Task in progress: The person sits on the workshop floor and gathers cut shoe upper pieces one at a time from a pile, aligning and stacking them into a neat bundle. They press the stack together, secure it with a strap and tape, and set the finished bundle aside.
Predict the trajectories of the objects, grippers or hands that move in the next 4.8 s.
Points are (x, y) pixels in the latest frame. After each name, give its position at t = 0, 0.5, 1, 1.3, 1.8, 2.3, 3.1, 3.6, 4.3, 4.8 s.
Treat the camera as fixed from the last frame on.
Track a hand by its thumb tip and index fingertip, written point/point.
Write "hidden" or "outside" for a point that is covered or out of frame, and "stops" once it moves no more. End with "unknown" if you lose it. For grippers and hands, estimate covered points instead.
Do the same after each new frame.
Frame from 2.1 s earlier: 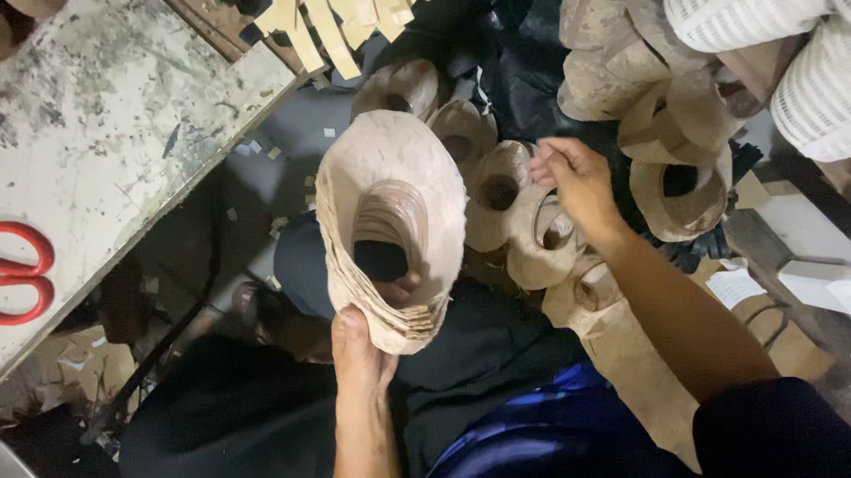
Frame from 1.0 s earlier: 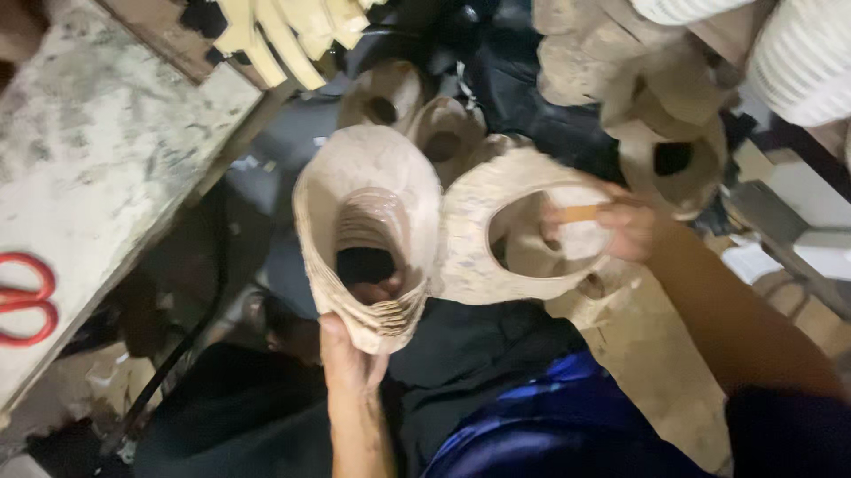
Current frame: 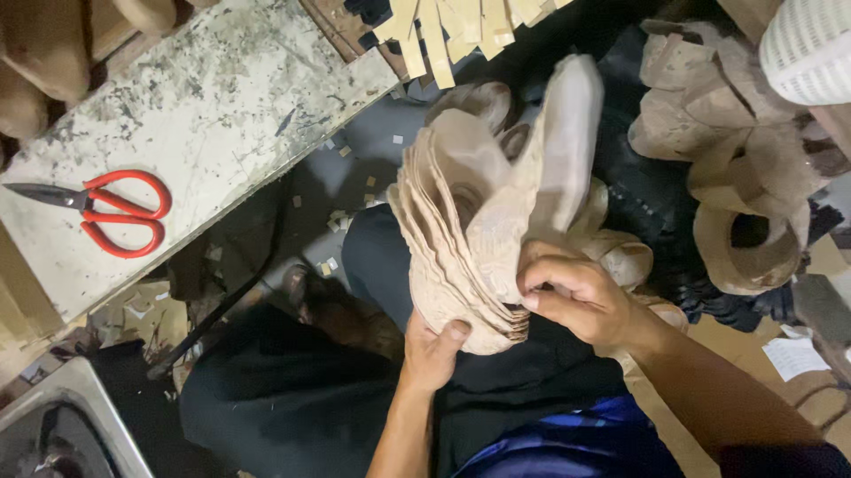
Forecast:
stack of beige shoe uppers: (452, 239) (466, 244) (457, 256) (467, 274) (483, 299) (496, 303) (506, 293) (431, 255) (487, 181) hidden
beige shoe upper: (539, 186) (502, 221) hidden hidden hidden hidden hidden hidden hidden hidden
left hand: (461, 325)/(448, 275) (479, 352)/(460, 299) (474, 383)/(471, 351) (487, 393)/(487, 365) (480, 411)/(484, 391) (481, 415)/(489, 388) (491, 413)/(502, 374) (429, 339)/(422, 288) (400, 259)/(389, 243) (375, 173)/(363, 174)
right hand: (524, 298)/(520, 296) (526, 340)/(514, 332) (543, 350)/(521, 333) (544, 358)/(532, 355) (558, 247)/(540, 233) (572, 252)/(570, 254) (562, 256)/(575, 262) (504, 376)/(493, 286) (526, 228)/(531, 203) (388, 76)/(381, 57)

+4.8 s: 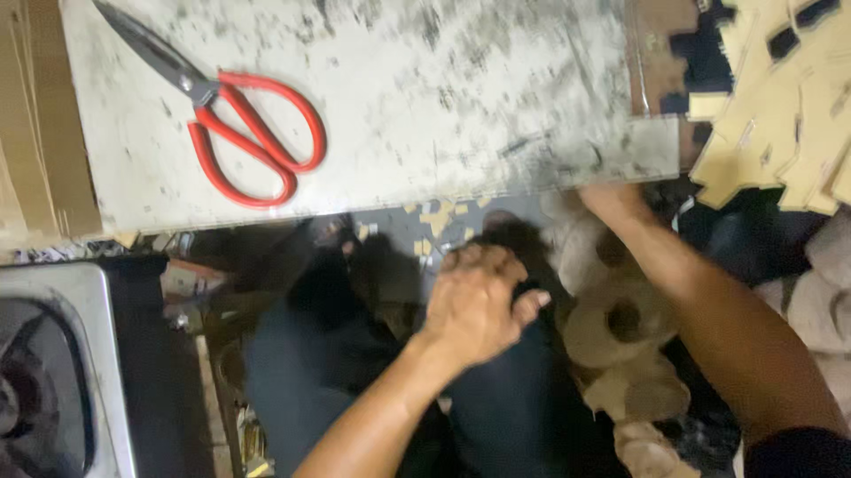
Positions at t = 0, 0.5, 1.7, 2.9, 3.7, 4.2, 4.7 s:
small bundle of beige shoe uppers: hidden hidden (608, 426) (651, 408) (628, 345) (625, 305) (608, 315)
beige shoe upper: hidden hidden hidden hidden hidden (653, 434) (666, 460)
left hand: (542, 302)/(517, 281) (555, 281)/(538, 252) (514, 362)/(500, 340) (654, 441)/(628, 374) (651, 368)/(651, 369) (625, 328)/(631, 331) (621, 333)/(621, 338)
right hand: (572, 153)/(579, 129) (554, 62)/(559, 34) (570, 457)/(578, 437) (701, 477)/(700, 464) (656, 434)/(728, 422) (693, 470)/(710, 455) (623, 410)/(625, 398)

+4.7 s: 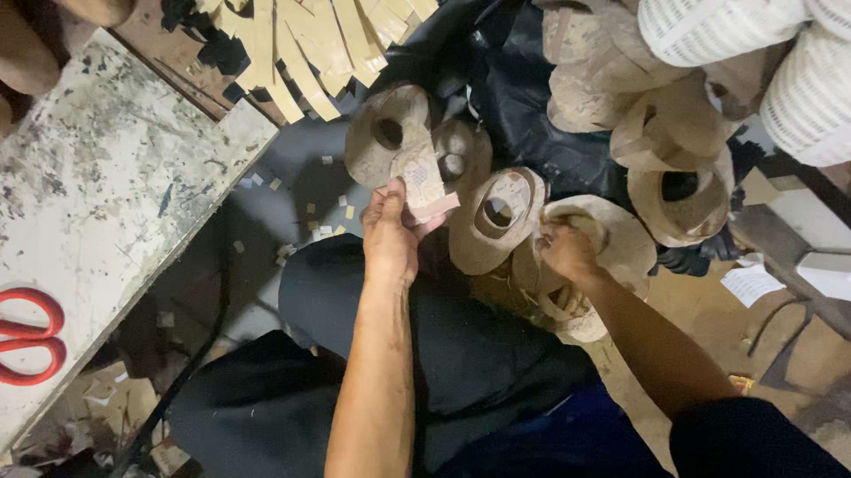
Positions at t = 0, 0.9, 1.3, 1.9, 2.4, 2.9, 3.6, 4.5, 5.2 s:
small bundle of beige shoe uppers: (420, 179) (491, 202) (498, 217) (480, 188) (466, 180) (493, 188) (449, 177) (460, 185) (461, 185)
beige shoe upper: (598, 243) (578, 205) (527, 210) hidden hidden hidden hidden hidden hidden
beige shoe upper: hidden hidden hidden (526, 270) (540, 168) (519, 180) hidden hidden hidden
beige shoe upper: hidden hidden hidden hidden hidden hidden (526, 277) (578, 231) (502, 258)
left hand: (393, 183)/(408, 186) (454, 187)/(466, 189) (472, 209)/(478, 207) (445, 189)/(465, 179) (445, 184)/(464, 180) (465, 197)/(477, 176) (436, 189)/(448, 182) (452, 196)/(465, 193) (453, 196)/(464, 194)
right hand: (537, 235)/(538, 225) (568, 231)/(558, 222) (504, 248)/(492, 232) (509, 251)/(525, 221) (559, 193)/(545, 185) (524, 224)/(502, 211) (536, 246)/(533, 230) (636, 214)/(633, 190) (525, 285)/(518, 268)

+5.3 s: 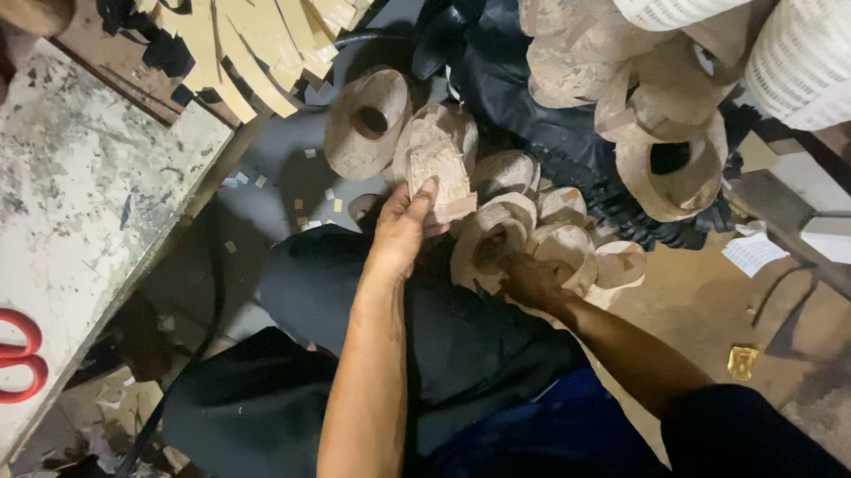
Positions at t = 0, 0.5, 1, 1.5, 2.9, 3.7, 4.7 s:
small bundle of beige shoe uppers: (439, 170) (440, 170) (442, 168) (443, 169) (427, 179) (442, 193) (440, 190)
beige shoe upper: (492, 242) (490, 237) (489, 202) (476, 236) hidden hidden hidden
beige shoe upper: hidden hidden hidden (546, 269) (519, 187) (586, 158) (533, 181)
left hand: (428, 183)/(439, 180) (434, 180)/(443, 179) (437, 178)/(446, 176) (439, 177)/(447, 173) (402, 178)/(439, 171) (423, 179)/(449, 180) (412, 172)/(438, 176)
right hand: (504, 282)/(500, 256) (477, 256)/(482, 242) (488, 177)/(497, 169) (521, 283)/(523, 256) (521, 188)/(553, 108) (591, 147)/(625, 75) (521, 192)/(536, 114)

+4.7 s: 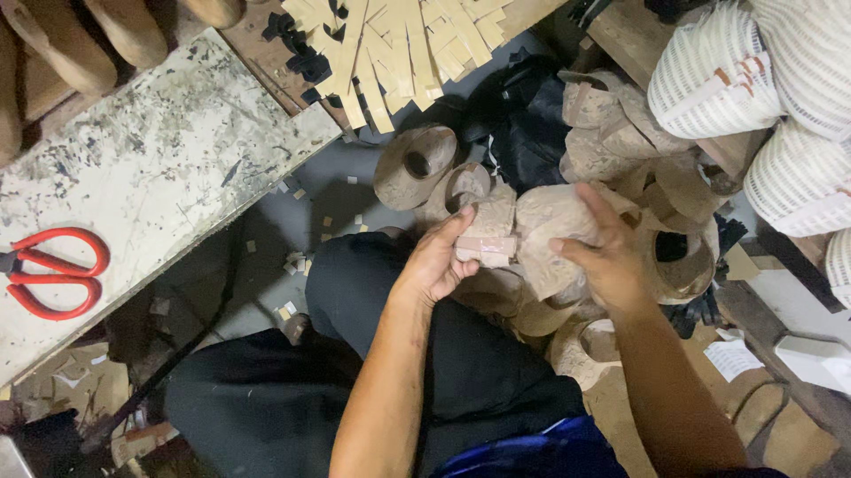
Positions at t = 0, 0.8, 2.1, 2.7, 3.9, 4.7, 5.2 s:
small bundle of beige shoe uppers: (485, 228) (489, 225) (511, 227) (493, 227) (484, 216) (483, 205) (487, 208)
beige shoe upper: (565, 236) (558, 251) (543, 214) (531, 209) (536, 193) (561, 186) (517, 184)
left hand: (466, 208)/(484, 217) (470, 212)/(484, 208) (478, 211)/(497, 206) (451, 203)/(474, 205) (443, 200)/(473, 200) (450, 199)/(478, 196) (460, 213)/(477, 216)
right hand: (555, 243)/(576, 184) (554, 247)/(573, 195) (565, 238)/(556, 215) (516, 245)/(502, 244) (526, 233)/(516, 223) (555, 218)/(554, 204) (486, 236)/(483, 224)

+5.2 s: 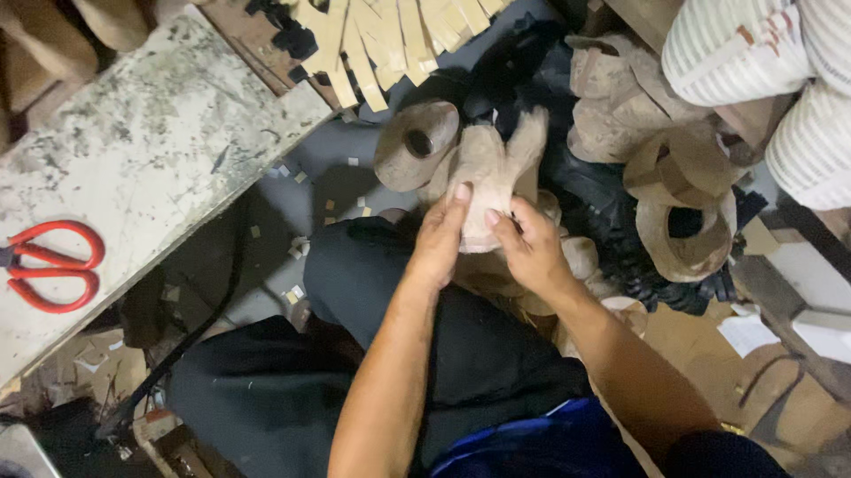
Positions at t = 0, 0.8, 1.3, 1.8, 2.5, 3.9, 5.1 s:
small bundle of beige shoe uppers: (489, 186) (435, 180) (452, 191) (491, 204) (468, 197) (465, 199) (514, 228)
beige shoe upper: hidden (492, 272) (494, 297) (596, 198) (539, 184) (531, 239) (628, 199)
left hand: (462, 192)/(480, 195) (460, 204)/(454, 189) (457, 202)/(456, 193) (471, 200)/(485, 195) (445, 183)/(464, 180) (422, 178)/(447, 175) (467, 203)/(478, 191)
right hand: (488, 216)/(486, 203) (516, 277)/(512, 271) (518, 301)/(511, 299) (608, 231)/(610, 219) (567, 259)/(610, 221) (544, 270)/(557, 220) (638, 176)/(609, 170)

